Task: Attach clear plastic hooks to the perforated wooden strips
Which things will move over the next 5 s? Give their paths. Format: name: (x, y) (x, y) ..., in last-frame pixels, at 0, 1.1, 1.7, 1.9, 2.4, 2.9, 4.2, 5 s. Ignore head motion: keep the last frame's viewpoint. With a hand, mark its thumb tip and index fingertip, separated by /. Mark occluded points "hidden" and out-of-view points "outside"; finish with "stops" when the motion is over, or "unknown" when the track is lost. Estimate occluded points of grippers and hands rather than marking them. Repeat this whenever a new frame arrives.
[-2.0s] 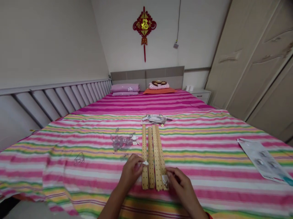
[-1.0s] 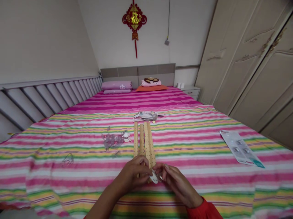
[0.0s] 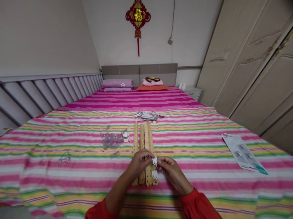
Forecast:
small plastic adhesive hook: hidden hidden hidden hidden hidden (125, 136) (153, 173) (154, 167)
left hand: (152, 159)/(155, 159) (147, 167)/(154, 162) (146, 169)/(155, 162) (147, 168)/(154, 162) (148, 167)/(154, 162) (123, 141)/(125, 138) (146, 171)/(151, 172) (147, 170)/(153, 172)
right hand: (158, 160)/(157, 161) (156, 161)/(157, 166) (155, 161)/(158, 167) (155, 160)/(158, 167) (155, 159)/(159, 165) (157, 156)/(161, 165) (152, 168)/(150, 169) (158, 166)/(157, 165)

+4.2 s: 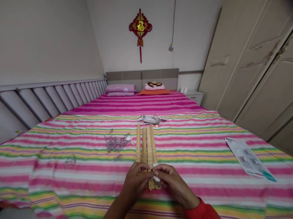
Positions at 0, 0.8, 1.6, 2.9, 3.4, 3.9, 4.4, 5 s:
small plastic adhesive hook: (156, 176) (157, 171) (156, 159) (161, 157) (165, 157) (162, 160) (159, 157) (159, 158)
left hand: (149, 174)/(154, 175) (150, 173)/(156, 175) (147, 160)/(153, 158) (157, 189)/(159, 190) unknown
right hand: (154, 171)/(153, 172) (161, 168)/(159, 168) (156, 157)/(158, 159) (162, 156)/(163, 156) (166, 156)/(168, 157) (163, 158)/(164, 160) (160, 156)/(162, 158) (160, 156)/(162, 159)

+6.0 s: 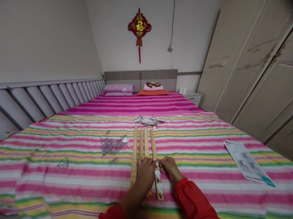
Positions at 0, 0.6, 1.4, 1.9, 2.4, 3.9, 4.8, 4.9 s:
small plastic adhesive hook: hidden (125, 141) (125, 140) (139, 145) (156, 150) (155, 152) stops
left hand: (155, 166)/(158, 161) (126, 148)/(130, 145) (127, 144)/(129, 145) (138, 145)/(137, 146) (154, 149)/(153, 149) (152, 151)/(153, 150) (131, 143)/(134, 142) (125, 141)/(128, 140)
right hand: (156, 157)/(162, 163) (160, 155)/(164, 164) (161, 155)/(164, 164) (159, 153)/(161, 159) (157, 148)/(159, 152) (156, 149)/(160, 154) (160, 148)/(161, 156) (160, 148)/(161, 156)

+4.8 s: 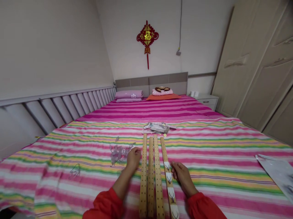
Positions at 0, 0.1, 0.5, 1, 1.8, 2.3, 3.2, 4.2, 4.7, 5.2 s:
small plastic adhesive hook: (135, 149) (135, 149) (135, 149) (132, 155) (131, 174) (122, 173) (158, 162) (165, 155) stops
left hand: (140, 152)/(143, 151) (134, 150)/(136, 148) (132, 150)/(135, 147) (132, 154)/(132, 156) (131, 173)/(133, 173) (123, 172)/(125, 169) (159, 161)/(157, 159) (162, 156)/(165, 157) (162, 156)/(164, 157) (163, 158)/(166, 157)
right hand: (172, 160)/(173, 169) (172, 160)/(173, 169) (172, 160)/(173, 167) (172, 161)/(173, 168) (137, 169)/(134, 170) (137, 174)/(133, 181) (160, 159)/(162, 161) (167, 154)/(169, 157) stops

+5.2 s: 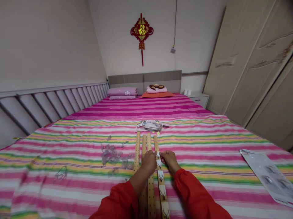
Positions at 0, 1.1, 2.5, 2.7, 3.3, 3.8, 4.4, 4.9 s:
small plastic adhesive hook: hidden (129, 183) (150, 181) (150, 183) (149, 189) (150, 191) (155, 188) (155, 183)
left hand: (156, 156)/(159, 155) (124, 182)/(130, 178) (148, 179)/(146, 177) (147, 183)/(147, 180) (143, 189)/(144, 190) (143, 197)/(148, 199) (152, 192)/(151, 192) (155, 184)/(156, 185)
right hand: (159, 152)/(162, 156) (159, 176)/(160, 184) (156, 181)/(155, 179) (154, 185)/(155, 187) (157, 184)/(153, 190) (154, 190)/(150, 191) (158, 184)/(157, 188) (157, 179)/(156, 183)

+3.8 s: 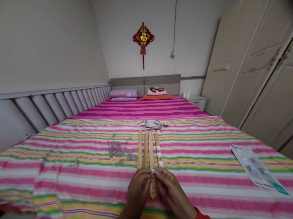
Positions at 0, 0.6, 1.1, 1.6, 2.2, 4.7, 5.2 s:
perforated wooden strip: (161, 162) (161, 162) (161, 162) (161, 162) (161, 162) (160, 163) (163, 170)
small plastic adhesive hook: (159, 156) (159, 156) (159, 156) (159, 156) (159, 156) (159, 155) (161, 162)
small plastic adhesive hook: (153, 172) (157, 171) (157, 167) (158, 148) (158, 140) (157, 143) (159, 147)
left hand: (148, 176)/(152, 177) (154, 174)/(154, 174) (157, 168)/(157, 169) (160, 148)/(157, 149) (157, 142)/(158, 142) (134, 176)/(136, 172) (131, 163)/(135, 159)
right hand: (156, 170)/(153, 173) (159, 167)/(159, 171) (159, 163)/(158, 166) (160, 149)/(160, 149) (158, 139)/(160, 141) (156, 161)/(164, 147) (160, 168)/(167, 153)

